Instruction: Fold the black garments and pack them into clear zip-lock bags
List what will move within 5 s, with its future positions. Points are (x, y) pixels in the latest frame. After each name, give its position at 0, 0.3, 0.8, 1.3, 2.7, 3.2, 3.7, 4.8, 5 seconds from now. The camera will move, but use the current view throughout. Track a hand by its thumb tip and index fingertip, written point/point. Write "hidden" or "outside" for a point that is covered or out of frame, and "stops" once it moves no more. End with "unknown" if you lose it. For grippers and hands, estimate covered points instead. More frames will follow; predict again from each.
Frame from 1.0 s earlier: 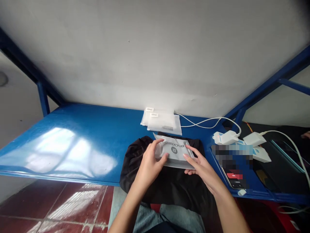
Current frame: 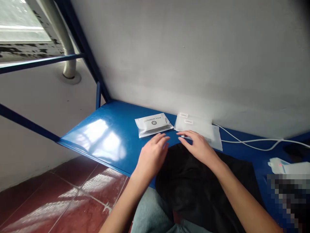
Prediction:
black garment: (199, 184) (199, 184) (199, 184) (204, 179) (205, 182) (206, 183) (204, 184) (210, 187) (208, 187)
left hand: (167, 144)/(171, 138) (200, 172)/(203, 157) (195, 157)/(192, 148) (191, 144)/(193, 142) (203, 153)/(209, 147) (195, 150)/(207, 152) (190, 162)/(207, 163) (202, 185)/(204, 157) outside/(219, 198)
right hand: (181, 137)/(177, 134) (223, 173)/(222, 156) (238, 161)/(237, 146) (241, 158)/(239, 150) (237, 165)/(230, 154) (239, 163)/(226, 159) (258, 187)/(235, 173) (242, 190)/(239, 167) outside/(241, 200)

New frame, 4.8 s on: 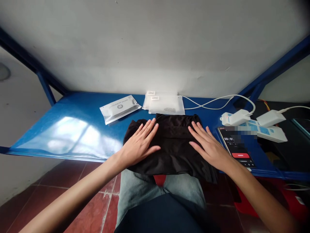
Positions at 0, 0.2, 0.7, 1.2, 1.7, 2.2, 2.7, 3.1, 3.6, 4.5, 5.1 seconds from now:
black garment: (172, 149) (172, 150) (172, 149) (171, 149) (172, 148) (173, 141) (171, 138) (167, 142) (166, 141) (162, 142) (169, 139)
left hand: (160, 149)/(161, 126) (159, 185)/(170, 155) (148, 171)/(162, 158) (149, 171)/(158, 164) (151, 171)/(152, 160) (145, 138)/(143, 144) (145, 135)/(146, 130) (162, 142)/(164, 129) (123, 134)/(118, 126) (125, 140)/(127, 134) (160, 144)/(164, 136)
right hand: (192, 143)/(189, 127) (195, 171)/(187, 151) (207, 180)/(195, 167) (205, 179)/(193, 168) (210, 150)/(206, 156) (205, 141)/(203, 144) (199, 137)/(199, 131) (169, 141)/(170, 127) (179, 142)/(179, 129) (132, 135)/(127, 132) (176, 145)/(168, 139)

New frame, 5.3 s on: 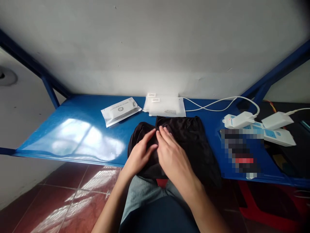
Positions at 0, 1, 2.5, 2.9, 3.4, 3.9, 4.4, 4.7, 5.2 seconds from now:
frosted zip-lock bag with white label: (167, 107) (167, 107) (166, 108) (166, 106) (165, 143) (165, 144) (162, 138) stops
black garment: (167, 139) (165, 136) (165, 140) (165, 140) (165, 140) (192, 134) (198, 141) (200, 143) (211, 145)
left hand: (156, 144)/(157, 130) (156, 139)/(162, 128) (155, 113)/(155, 105) (147, 112)/(158, 107) (163, 160)/(169, 148) (161, 161)/(168, 151) (156, 152)/(160, 148) (162, 151)/(163, 147) (161, 157)/(164, 151)
right hand: (162, 145)/(157, 132) (172, 138)/(167, 125) (179, 107)/(181, 102) (180, 103)/(181, 98) (183, 139)/(180, 134) (198, 147)/(191, 122) (198, 146)/(194, 132) (197, 146)/(196, 142) (210, 150)/(210, 134)

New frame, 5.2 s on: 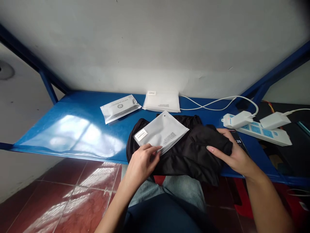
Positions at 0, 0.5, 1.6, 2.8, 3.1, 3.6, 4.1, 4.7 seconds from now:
frosted zip-lock bag with white label: (161, 133) (161, 131) (155, 132) (148, 136) (148, 131) (151, 134) (167, 132) (174, 138)
black garment: (209, 142) (176, 156) (173, 139) (156, 133) (152, 130) (152, 133) (168, 133) (175, 139)
left hand: (159, 153)/(163, 148) (154, 149)/(154, 152) (156, 157)/(158, 161) (159, 155)/(160, 160) (156, 154)/(159, 158) (159, 158)/(160, 161) (157, 154)/(159, 155) (172, 143)/(174, 129)
right hand: (208, 147)/(209, 132) (180, 154)/(167, 147) (176, 140)/(174, 130) (153, 133)/(151, 128) (157, 121)/(155, 122) (153, 119)/(151, 123) (169, 142)/(171, 128) (172, 137)/(172, 125)

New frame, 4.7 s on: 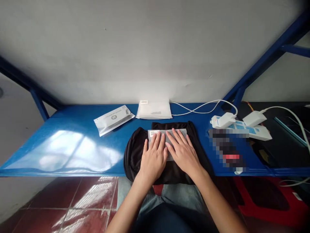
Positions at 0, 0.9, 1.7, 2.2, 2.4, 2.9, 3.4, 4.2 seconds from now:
frosted zip-lock bag with white label: (168, 143) (171, 141) (161, 144) (162, 147) (161, 146) (151, 145) (106, 116) (109, 119)
black garment: (168, 144) (171, 141) (161, 145) (162, 148) (164, 147) (160, 145) (108, 116) hidden
left hand: (166, 148)/(167, 134) (147, 156)/(150, 158) (143, 153)/(151, 141) (147, 146)/(141, 139) (148, 145)/(140, 151) (146, 144)/(137, 132) (93, 124)/(91, 113) (109, 119)/(107, 112)
right hand: (165, 143)/(164, 131) (155, 156)/(153, 157) (178, 154)/(172, 144) (176, 148)/(178, 133) (175, 144)/(182, 130) (164, 137)/(173, 121) (112, 110)/(113, 101) (110, 115)/(110, 109)

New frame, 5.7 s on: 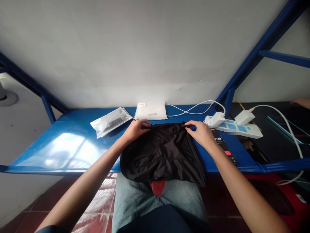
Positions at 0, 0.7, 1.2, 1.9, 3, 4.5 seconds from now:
black garment: (164, 152) (164, 158) (165, 157) (165, 158) (165, 154) (164, 149)
left hand: (150, 130)/(150, 127) (150, 144)/(155, 142) (156, 157)/(158, 142) (144, 186)/(155, 164) (133, 160)/(137, 162) (155, 149)/(156, 137)
right hand: (187, 127)/(184, 125) (193, 143)/(183, 142) (174, 154)/(169, 139) (194, 193)/(180, 169) (202, 159)/(198, 165) (170, 147)/(170, 134)

